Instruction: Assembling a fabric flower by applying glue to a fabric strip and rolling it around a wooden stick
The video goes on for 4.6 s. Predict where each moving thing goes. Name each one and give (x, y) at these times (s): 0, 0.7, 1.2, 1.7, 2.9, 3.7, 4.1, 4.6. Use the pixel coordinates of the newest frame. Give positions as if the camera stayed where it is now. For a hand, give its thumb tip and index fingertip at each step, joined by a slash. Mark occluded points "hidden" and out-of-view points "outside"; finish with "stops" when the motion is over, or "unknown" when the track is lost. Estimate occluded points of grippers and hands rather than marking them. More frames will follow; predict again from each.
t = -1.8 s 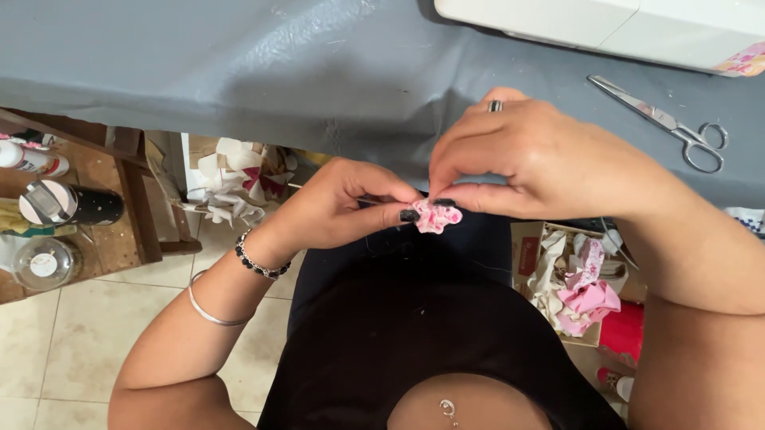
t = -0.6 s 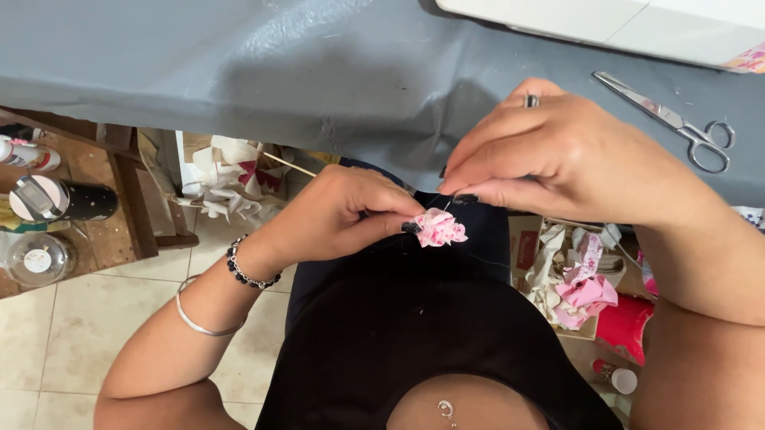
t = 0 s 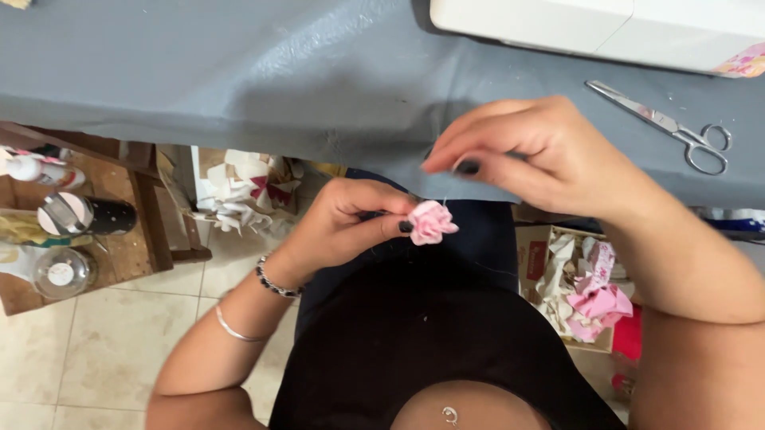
pink fabric flower on a wooden stick: (430, 222) (396, 179) (367, 140) (379, 135) (371, 148) (335, 160) (433, 26) outside
left hand: (409, 224)/(419, 216) (396, 191)/(401, 173) (366, 165)/(375, 155) (376, 159)/(382, 147) (363, 168)/(366, 156) (336, 178)/(341, 164) outside/(367, 28) outside
right hand: (457, 168)/(432, 175) (429, 195)/(436, 161) (474, 181)/(482, 189) (423, 180)/(424, 176) (497, 198)/(490, 190) (588, 181)/(578, 182) (641, 22)/(630, 8) outside

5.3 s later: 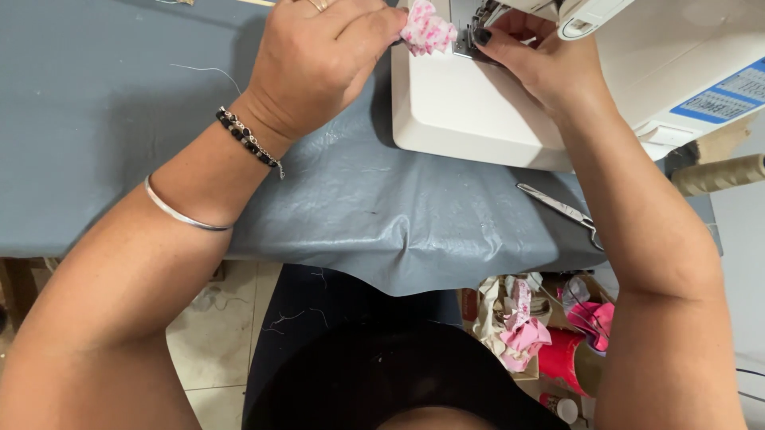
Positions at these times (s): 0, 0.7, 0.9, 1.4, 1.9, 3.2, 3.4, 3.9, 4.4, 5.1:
pink fabric flower on a wooden stick: (427, 30) (426, 28) (428, 28) (431, 32) (506, 112) (530, 331) (527, 330) (528, 332) (557, 306) (552, 302)
white sewing thread: hidden hidden hidden (528, 227) (504, 186) (509, 269) (515, 279) (524, 293) (517, 238) (562, 275)
left hand: (384, 17)/(397, 19) (390, 19)/(395, 18) (394, 17)/(396, 19) (391, 21)/(403, 23) (465, 113)/(474, 110) (482, 321)/(462, 335) (478, 322)/(463, 339) (495, 329)/(479, 336) (520, 314)/(526, 324) (488, 288)/(477, 301)
right hand: (487, 41)/(500, 30) (534, 106)/(517, 98) (548, 148)/(535, 139) (569, 228)/(553, 221) (505, 278)/(485, 256) outside outside (552, 246)/(554, 247) (574, 304)/(569, 307) (570, 356)/(555, 345)

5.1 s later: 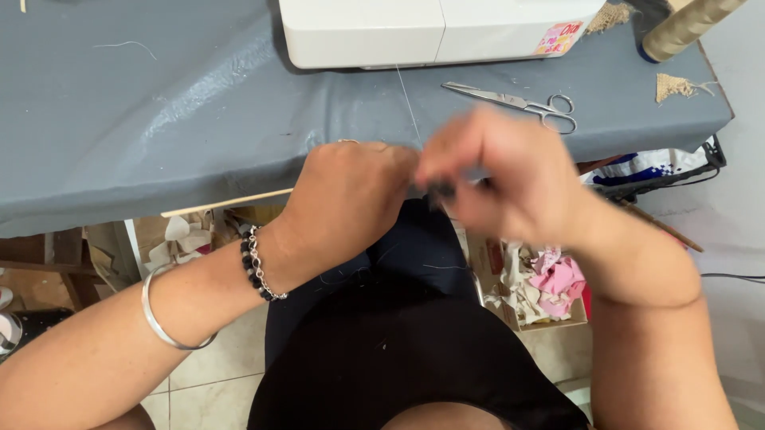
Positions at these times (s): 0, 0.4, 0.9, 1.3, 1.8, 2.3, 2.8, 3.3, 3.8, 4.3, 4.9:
pink fabric flower on a wooden stick: (443, 157) (448, 160) (430, 117) (430, 128) (430, 141) (417, 128) (424, 140) (427, 155) (405, 123) (402, 144) (367, 137)
white sewing thread: (410, 107) (417, 121) (404, 95) (406, 101) (395, 94) (394, 95) (397, 102) (391, 106) (386, 92) (387, 98) (352, 94)
left hand: (400, 171)/(396, 188) (389, 163)/(412, 167) (391, 137)/(406, 151) (398, 155)/(385, 177) (393, 150)/(410, 155) (391, 147)/(400, 157) (392, 158)/(390, 178) (386, 157)/(404, 155) (380, 146)/(393, 151) (389, 164)/(394, 153) (354, 161)/(356, 147)
right hand: (443, 190)/(430, 185) (435, 52)/(441, 49) (459, 194)/(452, 197) (440, 178)/(431, 171) (424, 88)/(435, 89) (430, 190)/(429, 188) (425, 187)/(415, 182) (422, 119)/(422, 120) (460, 185)/(452, 179) (416, 228)/(407, 214) (420, 258)/(403, 248)

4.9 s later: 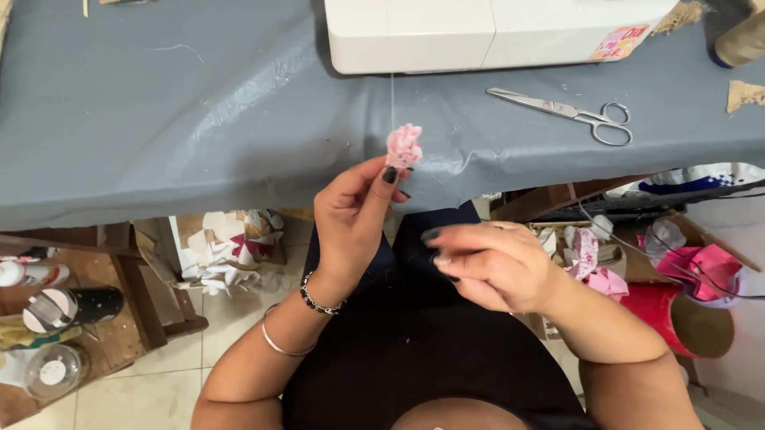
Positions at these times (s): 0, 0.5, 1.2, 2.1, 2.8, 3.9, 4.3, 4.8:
pink fabric flower on a wooden stick: (404, 146) (422, 156) (433, 168) (332, 169) (345, 180) (358, 187) (362, 172) (394, 155)
silver metal scissors: (565, 110) (565, 110) (565, 110) (565, 110) (575, 116) (405, 174) (472, 129) (464, 117)
white sewing thread: (392, 103) (404, 112) (415, 113) (353, 111) (362, 104) hidden hidden (348, 88)
left hand: (390, 170)/(393, 156) (401, 180)/(401, 160) (402, 188)/(413, 173) (329, 181)/(347, 179) (330, 187)/(349, 178) (343, 190)/(354, 183) (350, 187)/(357, 174) (381, 181)/(380, 165)
right hand: (454, 276)/(437, 264) (414, 202)/(425, 177) (540, 309)/(492, 290) (637, 156)/(620, 119) (639, 149)/(616, 122) (445, 209)/(461, 218) (504, 159)/(499, 137) (387, 204)/(391, 175)

